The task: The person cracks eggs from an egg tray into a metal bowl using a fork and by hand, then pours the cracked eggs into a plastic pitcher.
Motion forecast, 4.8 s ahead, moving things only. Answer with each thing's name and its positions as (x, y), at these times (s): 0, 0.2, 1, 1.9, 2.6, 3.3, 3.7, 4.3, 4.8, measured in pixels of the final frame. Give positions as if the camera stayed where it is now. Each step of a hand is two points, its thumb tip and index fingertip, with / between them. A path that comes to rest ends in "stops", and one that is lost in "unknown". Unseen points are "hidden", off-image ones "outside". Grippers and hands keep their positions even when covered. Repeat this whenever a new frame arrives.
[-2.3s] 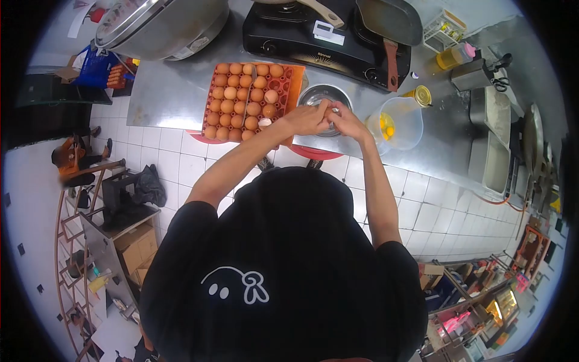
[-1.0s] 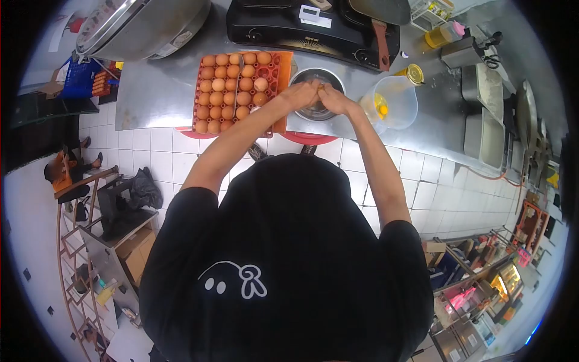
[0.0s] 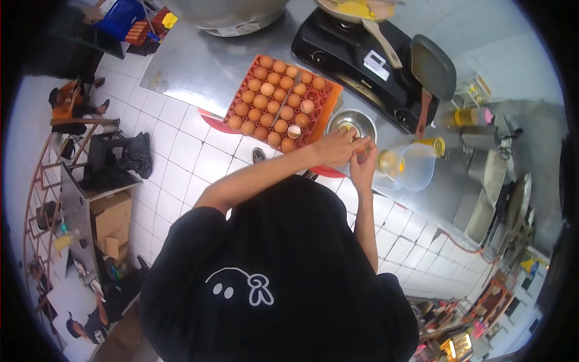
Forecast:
brown egg: (361, 147) (342, 121) (314, 94) stops
brown egg: (318, 82) (318, 82) (319, 80) (287, 124) (248, 100) (235, 104) (234, 98) (269, 89) (268, 92)
left hand: (348, 149)/(367, 135) (328, 121)/(334, 103) (203, 137)/(211, 134) (284, 108)/(284, 107) (243, 84)/(253, 87) (226, 91)/(233, 85) (226, 86)/(236, 84) (262, 76)/(272, 80) (262, 80)/(271, 80)
right hand: (353, 146)/(367, 135) (333, 120)/(345, 114) (309, 79)/(323, 76) (281, 132)/(298, 120) (302, 163)/(313, 143) (285, 98)/(295, 102) (279, 99)/(289, 105) (280, 117)/(280, 117) (289, 113)/(289, 111)

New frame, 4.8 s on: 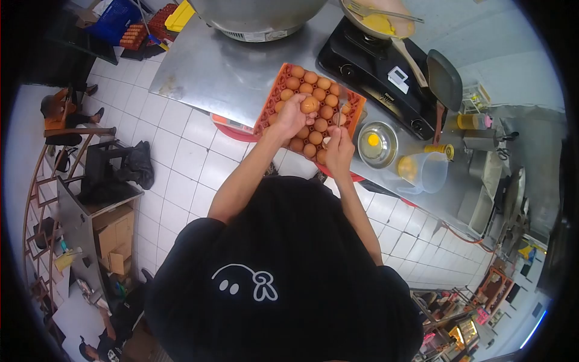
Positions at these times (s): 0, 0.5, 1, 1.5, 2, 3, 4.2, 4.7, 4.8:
small metal bowl: (377, 145) (377, 145) (377, 145) (377, 145) (377, 145) (377, 145) (378, 143) (426, 163) (442, 177)
metal fork: (340, 118) (323, 110) stops
brown egg: (309, 105) (330, 122) (384, 149) (382, 148) (393, 154) (352, 96) stops
left hand: (306, 93)/(314, 94) (334, 124)/(340, 113) (394, 150)/(386, 147) (392, 146)/(377, 132) (396, 157)/(392, 143) (361, 83)/(352, 79) (349, 175)/(346, 146) (365, 151)/(359, 130) (366, 152)/(359, 131)
right hand: (335, 128)/(333, 126) (347, 127)/(349, 114) (390, 153)/(394, 145) (387, 142)/(392, 139) (393, 162)/(403, 148) (351, 97)/(355, 85) (386, 155)/(392, 152) (435, 180)/(432, 173) (449, 193)/(445, 187)

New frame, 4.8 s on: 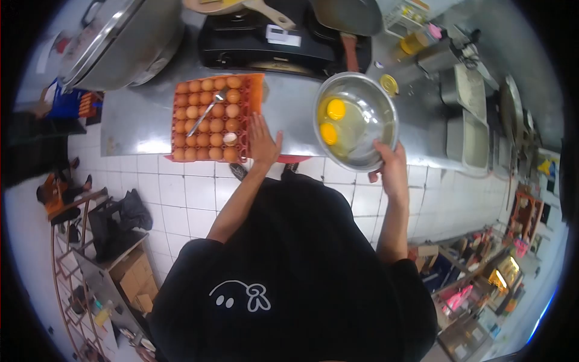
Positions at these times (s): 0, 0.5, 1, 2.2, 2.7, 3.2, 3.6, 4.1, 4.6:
small metal bowl: (356, 121) (410, 117) (385, 118) (284, 111) stops
metal fork: (206, 114) (206, 114) (206, 114) (206, 114) (209, 109) (210, 114) (207, 113) (193, 118) (190, 116)
brown egg: (215, 153) (215, 153) (215, 153) (201, 156) (155, 169) (161, 141) (162, 137) (166, 134) (178, 117)
left hand: (279, 128)/(259, 112) (281, 125)/(260, 109) (278, 144)/(279, 138) (202, 156)/(198, 141) (145, 163)/(157, 159) (150, 135)/(163, 129) (152, 132)/(163, 126) (153, 127)/(165, 123) (168, 109)/(178, 114)
right hand: (377, 138)/(374, 132) (421, 139)/(427, 126) (402, 137)/(416, 120) (270, 128)/(287, 119) (190, 121)/(199, 118) (196, 116)/(210, 99) (192, 115)/(205, 114) (191, 131)/(194, 130) (192, 137)/(194, 134)

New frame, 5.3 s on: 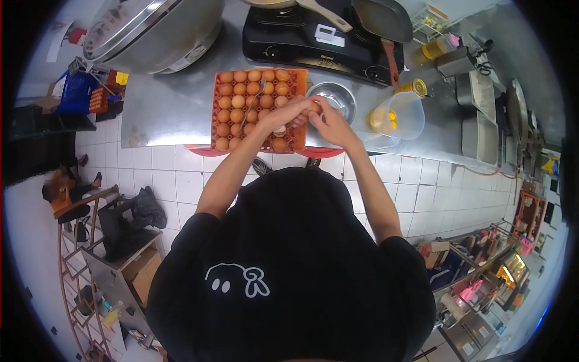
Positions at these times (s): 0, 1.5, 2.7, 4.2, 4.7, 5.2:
metal fork: (253, 102) (253, 102) (253, 102) (240, 109) (264, 93) (258, 95)
brown egg: (313, 108) (304, 131) hidden (262, 143) stops
brown egg: (250, 130) (250, 130) hidden (233, 104) (230, 105) (308, 101)
left hand: (314, 101)/(309, 104) (301, 133)/(298, 117) (263, 131)/(252, 114) (222, 95)/(234, 97) (222, 96)/(235, 97) (309, 99)/(303, 106)
right hand: (311, 112)/(311, 96) (298, 131)/(307, 121) (268, 154)/(272, 147) (247, 124)/(248, 123) (258, 102)/(259, 103) (310, 110)/(309, 95)

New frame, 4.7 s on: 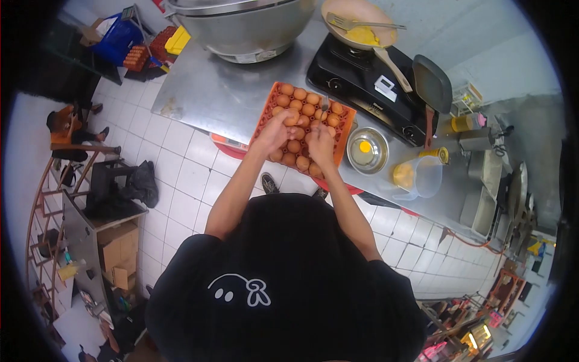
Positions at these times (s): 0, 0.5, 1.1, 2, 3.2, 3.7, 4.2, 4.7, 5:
metal fork: (321, 119) (314, 118) (314, 118) (314, 118) (314, 118) (321, 118) (305, 122) (314, 117) (323, 116)
brown egg: (290, 117) (360, 140) (372, 151) (382, 155) (304, 152) stops
brown egg: (313, 138) (313, 138) (313, 138) (313, 138) (300, 129) (269, 116) (290, 113) (295, 119) (349, 143)
left hand: (289, 106)/(299, 112) (361, 139)/(352, 143) (373, 148)/(366, 142) (377, 162)/(384, 148) (301, 133)/(299, 118) (260, 108)/(271, 105) (284, 104)/(295, 108) (294, 116)/(300, 118) (350, 139)/(344, 138)
right hand: (315, 124)/(312, 125) (359, 148)/(362, 135) (375, 155)/(380, 148) (374, 159)/(387, 151) (324, 134)/(324, 133) (310, 121)/(314, 123) (310, 142)/(312, 137) (312, 128)/(313, 130) (349, 148)/(351, 134)

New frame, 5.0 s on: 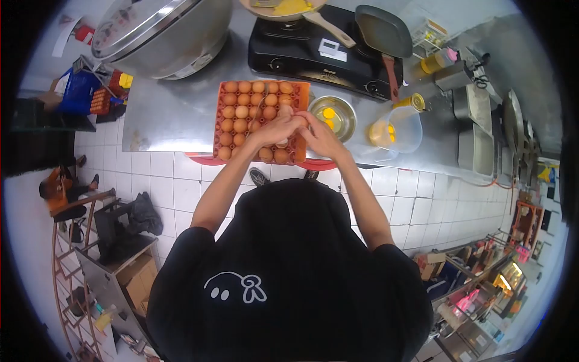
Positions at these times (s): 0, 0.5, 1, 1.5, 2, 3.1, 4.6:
metal fork: (262, 106) (262, 106) (262, 106) (262, 106) (262, 106) (250, 118) (261, 109)
brown egg: (299, 121) (342, 124) (346, 116) (277, 124) hidden hidden hidden
brown egg: (270, 112) (270, 112) (270, 112) (269, 111) (269, 110) (234, 111) (338, 119)
left hand: (299, 116)/(296, 117) (345, 122)/(338, 124) (339, 117)/(340, 106) (270, 122)/(271, 115) (275, 109)/(272, 101) (226, 104)/(239, 97) (340, 117)/(334, 122)
right hand: (300, 127)/(300, 111) (340, 124)/(343, 116) (347, 125)/(348, 110) (276, 132)/(285, 113) (297, 130)/(300, 123) (261, 133)/(261, 131) (338, 122)/(341, 114)

